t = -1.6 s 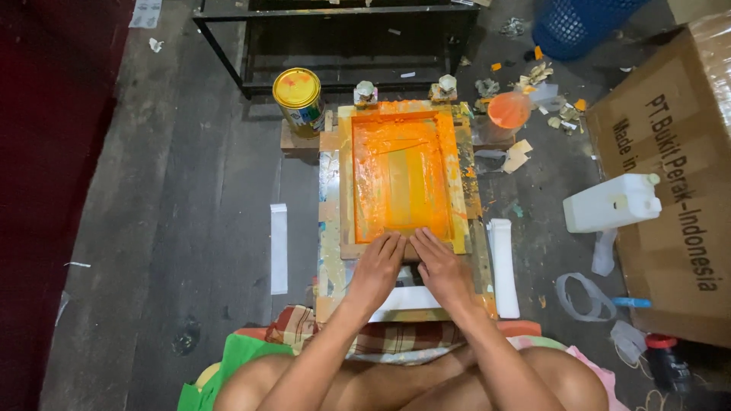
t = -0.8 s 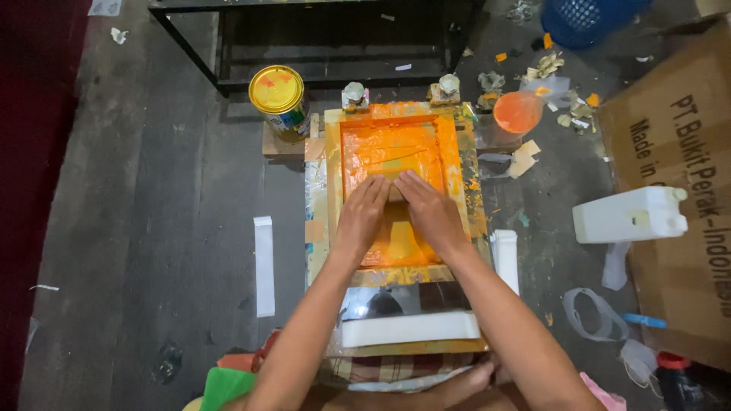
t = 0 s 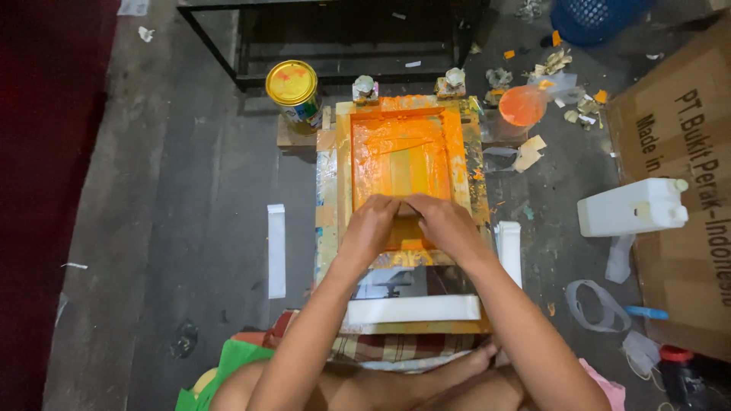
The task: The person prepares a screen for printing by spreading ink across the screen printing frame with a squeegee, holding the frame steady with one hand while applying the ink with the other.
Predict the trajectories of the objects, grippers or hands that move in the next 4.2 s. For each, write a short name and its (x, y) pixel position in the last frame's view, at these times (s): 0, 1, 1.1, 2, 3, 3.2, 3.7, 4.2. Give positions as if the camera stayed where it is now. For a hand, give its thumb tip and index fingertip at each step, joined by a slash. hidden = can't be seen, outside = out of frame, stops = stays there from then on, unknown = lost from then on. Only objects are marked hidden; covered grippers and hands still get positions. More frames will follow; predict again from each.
wooden squeegee: (404, 207) (413, 254) (413, 255) (411, 250) (410, 251) (410, 251) (409, 236) (408, 172)
left hand: (389, 212)/(399, 208) (403, 271)/(407, 260) (405, 272)/(409, 257) (409, 283)/(409, 251) (400, 271)/(411, 255) (400, 267)/(410, 254) (401, 239)/(410, 229) (399, 172)/(407, 164)
right hand: (422, 222)/(406, 202) (430, 274)/(417, 253) (430, 277)/(417, 256) (426, 278)/(414, 254) (423, 282)/(413, 253) (426, 280)/(414, 251) (428, 251)/(413, 229) (428, 187)/(409, 164)

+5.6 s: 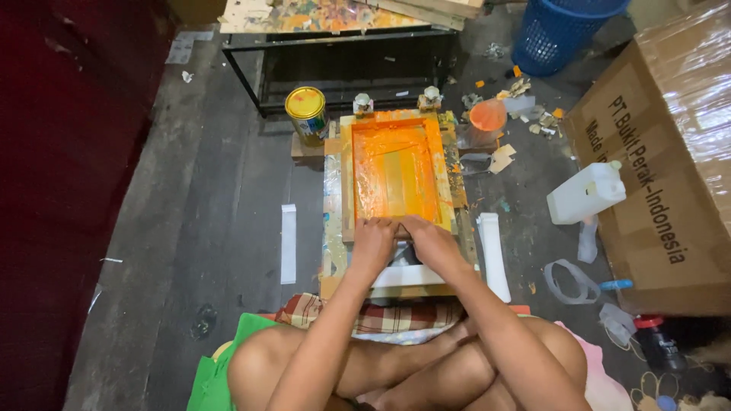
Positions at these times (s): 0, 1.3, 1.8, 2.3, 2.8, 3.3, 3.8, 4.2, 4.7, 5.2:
wooden squeegee: (400, 227) (400, 221) (398, 221) (399, 220) (398, 220) (395, 172) (391, 156) (392, 193) (398, 227) (399, 224)
left hand: (393, 238)/(396, 229) (396, 245)/(399, 223) (395, 246)/(398, 222) (392, 243)/(397, 221) (392, 225)/(398, 213) (385, 172)/(392, 165) (383, 156)/(389, 149) (384, 196)/(392, 190) (391, 239)/(393, 230) (397, 246)/(400, 225)
right hand: (418, 239)/(399, 221) (417, 240)/(401, 221) (415, 245)/(402, 222) (414, 244)/(401, 220) (414, 235)/(401, 215) (411, 187)/(397, 168) (407, 166)/(393, 151) (411, 204)/(395, 187) (415, 235)/(401, 224) (413, 241)/(404, 224)

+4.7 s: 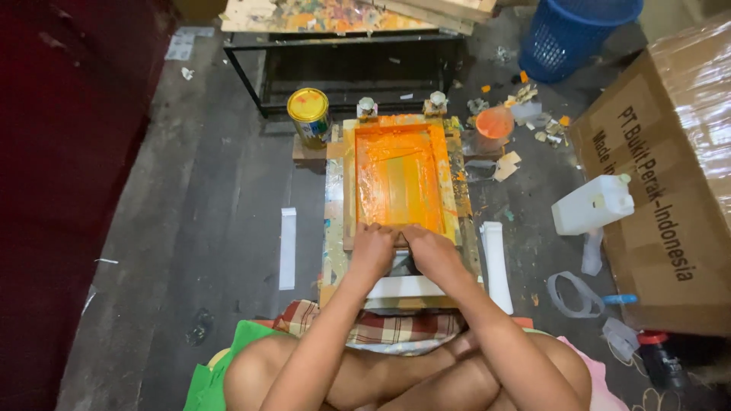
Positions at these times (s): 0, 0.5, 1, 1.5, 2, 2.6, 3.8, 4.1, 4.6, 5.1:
wooden squeegee: (400, 235) (400, 233) (402, 231) (402, 228) (401, 228) (399, 228) (395, 158) (396, 182) (401, 229) (403, 238)
left hand: (391, 247)/(394, 237) (398, 255)/(401, 234) (398, 255)/(401, 232) (398, 254)/(400, 230) (396, 255)/(400, 229) (392, 249)/(399, 229) (390, 155)/(394, 150) (390, 182)/(393, 180) (390, 233)/(397, 232) (394, 252)/(402, 238)
right hand: (417, 245)/(403, 233) (415, 250)/(405, 233) (417, 249)/(403, 232) (417, 250)/(403, 231) (418, 251)/(403, 230) (416, 254)/(403, 230) (406, 171)/(397, 153) (412, 196)/(399, 179) (420, 238)/(410, 237) (415, 257)/(413, 244)

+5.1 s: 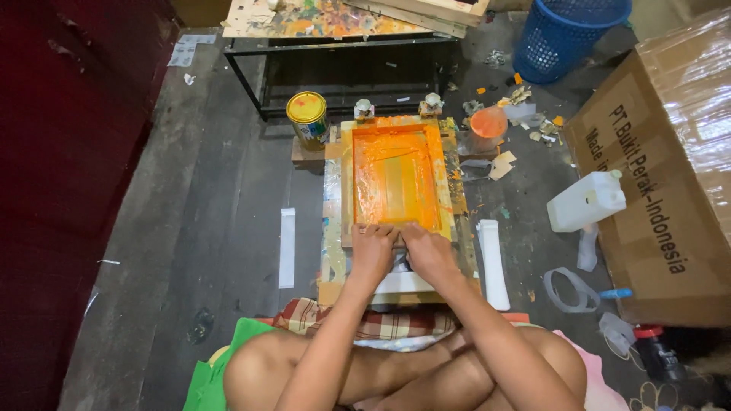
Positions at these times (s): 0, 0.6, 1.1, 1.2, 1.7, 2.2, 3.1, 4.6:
wooden squeegee: (399, 234) (400, 228) (401, 227) (400, 226) (400, 227) (399, 226) (398, 217) (401, 223)
left hand: (390, 248)/(398, 234) (394, 248)/(399, 231) (395, 247)/(399, 228) (394, 249)/(399, 228) (395, 248)/(398, 228) (393, 244)/(398, 228) (389, 214)/(396, 210) (389, 235)/(398, 224)
right hand: (411, 251)/(409, 239) (411, 249)/(403, 230) (410, 253)/(403, 229) (410, 252)/(403, 229) (409, 251)/(403, 229) (408, 251)/(402, 230) (408, 225)/(399, 210) (417, 236)/(404, 220)

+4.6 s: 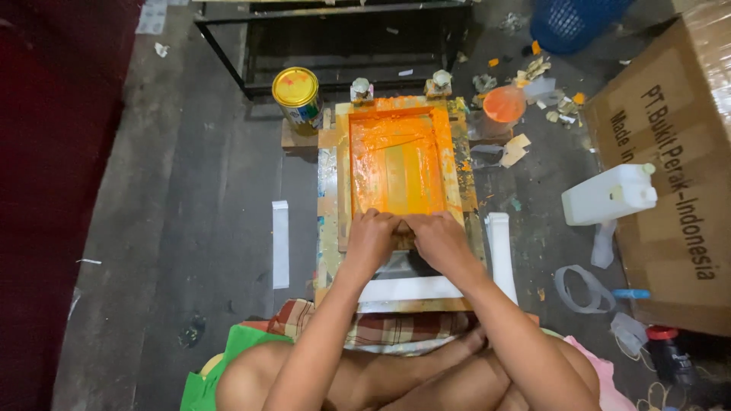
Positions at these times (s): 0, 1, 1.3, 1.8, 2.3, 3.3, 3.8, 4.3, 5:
wooden squeegee: (403, 224) (406, 231) (407, 230) (405, 229) (405, 228) (405, 233) (399, 171) (399, 151) (404, 220)
left hand: (391, 236)/(400, 224) (401, 258)/(404, 234) (401, 258)/(404, 233) (401, 259)/(404, 232) (400, 260)/(404, 233) (400, 244)/(404, 227) (390, 171)/(398, 164) (390, 149)/(397, 143) (393, 226)/(394, 228)
right hand: (421, 239)/(407, 222) (419, 247)/(406, 232) (421, 248)/(406, 232) (422, 251)/(408, 231) (422, 251)/(408, 232) (420, 244)/(408, 227) (415, 177)/(401, 163) (411, 160)/(401, 145) (421, 233)/(409, 222)

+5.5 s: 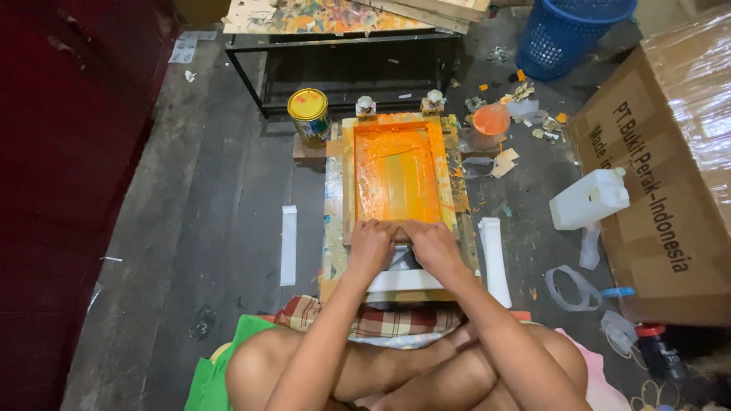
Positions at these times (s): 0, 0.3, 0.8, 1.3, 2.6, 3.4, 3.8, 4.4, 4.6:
wooden squeegee: (400, 232) (400, 230) (401, 226) (400, 225) (401, 226) (398, 155) (397, 154) (399, 202) (400, 219)
left hand: (393, 244)/(398, 229) (393, 243)/(399, 226) (394, 242)/(401, 228) (394, 242)/(400, 225) (392, 236)/(400, 221) (390, 157)/(397, 149) (388, 156)/(395, 148) (385, 205)/(391, 210) (384, 224)/(394, 223)
right hand: (411, 236)/(405, 238) (414, 242)/(402, 225) (412, 243)/(401, 226) (413, 243)/(402, 226) (413, 243)/(402, 222) (412, 163)/(400, 148) (411, 162)/(400, 148) (416, 210)/(403, 201) (417, 225)/(408, 221)

